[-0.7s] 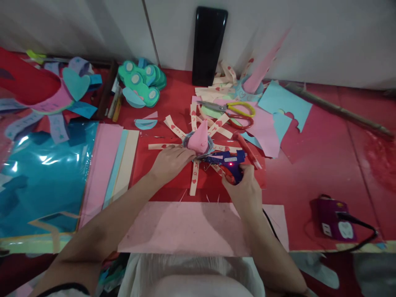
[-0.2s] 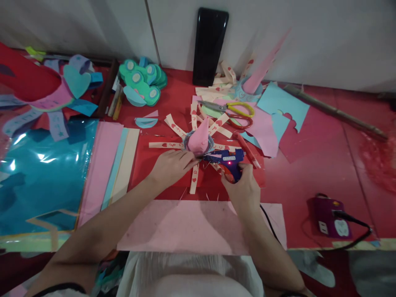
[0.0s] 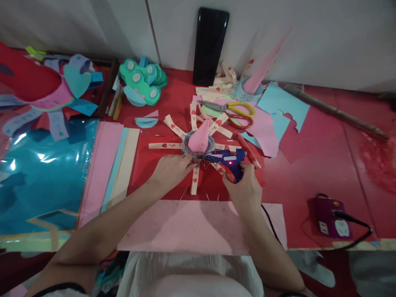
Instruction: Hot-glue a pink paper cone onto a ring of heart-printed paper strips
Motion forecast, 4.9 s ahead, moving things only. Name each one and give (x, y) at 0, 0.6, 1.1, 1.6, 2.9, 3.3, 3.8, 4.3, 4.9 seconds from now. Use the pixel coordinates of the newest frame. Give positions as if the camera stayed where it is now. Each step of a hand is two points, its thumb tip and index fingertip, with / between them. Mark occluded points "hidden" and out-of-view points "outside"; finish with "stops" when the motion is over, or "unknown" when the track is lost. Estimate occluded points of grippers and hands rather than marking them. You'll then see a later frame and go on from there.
left hand: (193, 164)/(185, 163) (195, 164)/(190, 164) (195, 164)/(189, 165) (197, 164)/(190, 166) (193, 153)/(192, 155) (193, 154)/(192, 156) (195, 155)/(194, 155) (195, 155)/(199, 155) (196, 155)/(198, 156)

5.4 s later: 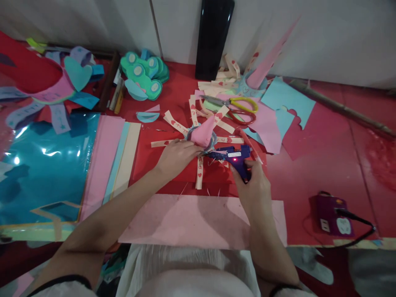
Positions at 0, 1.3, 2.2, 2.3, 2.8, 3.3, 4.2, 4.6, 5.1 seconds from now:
blue hot glue gun: (235, 157) (234, 156) (272, 146) (276, 147) (276, 147) (300, 147) (266, 145) (245, 147) (235, 150)
pink paper cone with heart-printed strips: (202, 135) (202, 136) (207, 136) (206, 131) (208, 127) (193, 108) (202, 127) stops
left hand: (199, 151)/(201, 151) (202, 152)/(201, 150) (215, 114)/(213, 112) (214, 109)/(214, 103) (211, 108)/(217, 91) (163, 41)/outside (182, 115)/(186, 116) (188, 130)/(191, 133) (195, 141)/(197, 142)
right hand: (233, 167)/(242, 164) (232, 166)/(241, 164) (265, 157)/(273, 159) (266, 157)/(275, 158) (267, 157)/(276, 158) (288, 158)/(296, 162) (259, 156)/(266, 153) (243, 158)/(250, 152) (224, 164)/(243, 151)

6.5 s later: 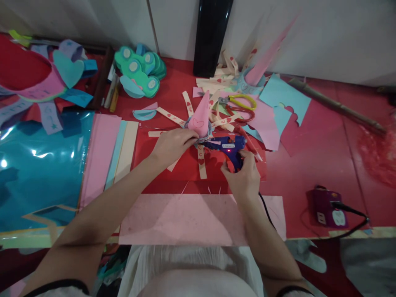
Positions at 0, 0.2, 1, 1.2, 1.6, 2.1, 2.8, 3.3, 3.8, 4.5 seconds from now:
blue hot glue gun: (228, 148) (228, 148) (228, 148) (231, 148) (232, 147) (233, 147) (239, 148) (249, 145) (238, 148) (228, 151)
right hand: (227, 161)/(237, 153) (227, 162)/(237, 152) (229, 162)/(236, 153) (231, 162)/(240, 153) (231, 162)/(241, 153) (231, 162)/(241, 153) (229, 162)/(245, 151) (241, 157)/(254, 150) (235, 158)/(245, 153) (230, 161)/(237, 156)

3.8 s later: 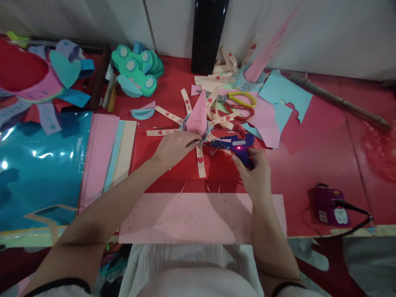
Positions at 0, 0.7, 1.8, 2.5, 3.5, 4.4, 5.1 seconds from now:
blue hot glue gun: (238, 146) (227, 149) (228, 149) (228, 149) (228, 148) (234, 148) (283, 140)
left hand: (198, 140)/(199, 141) (197, 141)/(198, 140) (196, 141)/(194, 141) (195, 140)/(195, 142) (195, 140)/(195, 142) (198, 139)/(195, 138) (209, 90)/(201, 90)
right hand: (234, 156)/(244, 151) (229, 160)/(236, 154) (230, 160)/(236, 154) (230, 160)/(237, 154) (229, 160)/(237, 154) (231, 159)/(241, 152) (273, 150)/(281, 149)

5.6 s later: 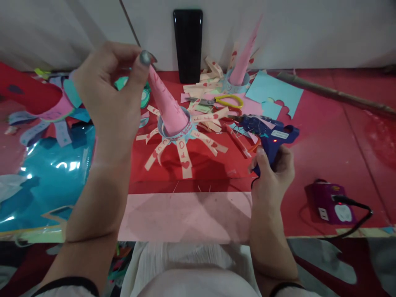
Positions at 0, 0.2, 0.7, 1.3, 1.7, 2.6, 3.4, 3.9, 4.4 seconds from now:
blue hot glue gun: (272, 138) (272, 137) (259, 136) (247, 137) (236, 139) (225, 143) (223, 144) stops
pink paper cone with heart-printed strips: (173, 117) (178, 121) (185, 136) (179, 132) (182, 129) (184, 130) (183, 131) (184, 129) (184, 128)
left hand: (145, 56)/(148, 57) (160, 68)/(165, 67) (192, 114)/(193, 114) (175, 110)/(171, 108) (185, 145)/(186, 146) (185, 148)/(186, 149) (160, 134)/(165, 135) (183, 145)/(185, 144) (189, 145)/(190, 143)
right hand: (260, 150)/(268, 146) (259, 150)/(267, 147) (249, 149)/(258, 146) (241, 149)/(251, 145) (232, 152)/(242, 144) (225, 154)/(235, 145) stops

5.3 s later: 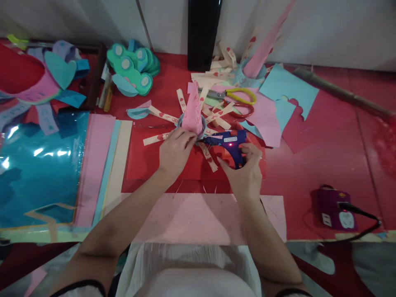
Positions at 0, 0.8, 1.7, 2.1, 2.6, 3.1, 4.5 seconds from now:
blue hot glue gun: (230, 142) (229, 141) (230, 142) (231, 141) (234, 141) (235, 140) (239, 140)
right hand: (221, 158)/(241, 146) (224, 158)/(239, 146) (225, 160)/(238, 146) (225, 159)/(240, 147) (226, 159)/(243, 147) (227, 158)/(244, 147) (228, 156)/(250, 146)

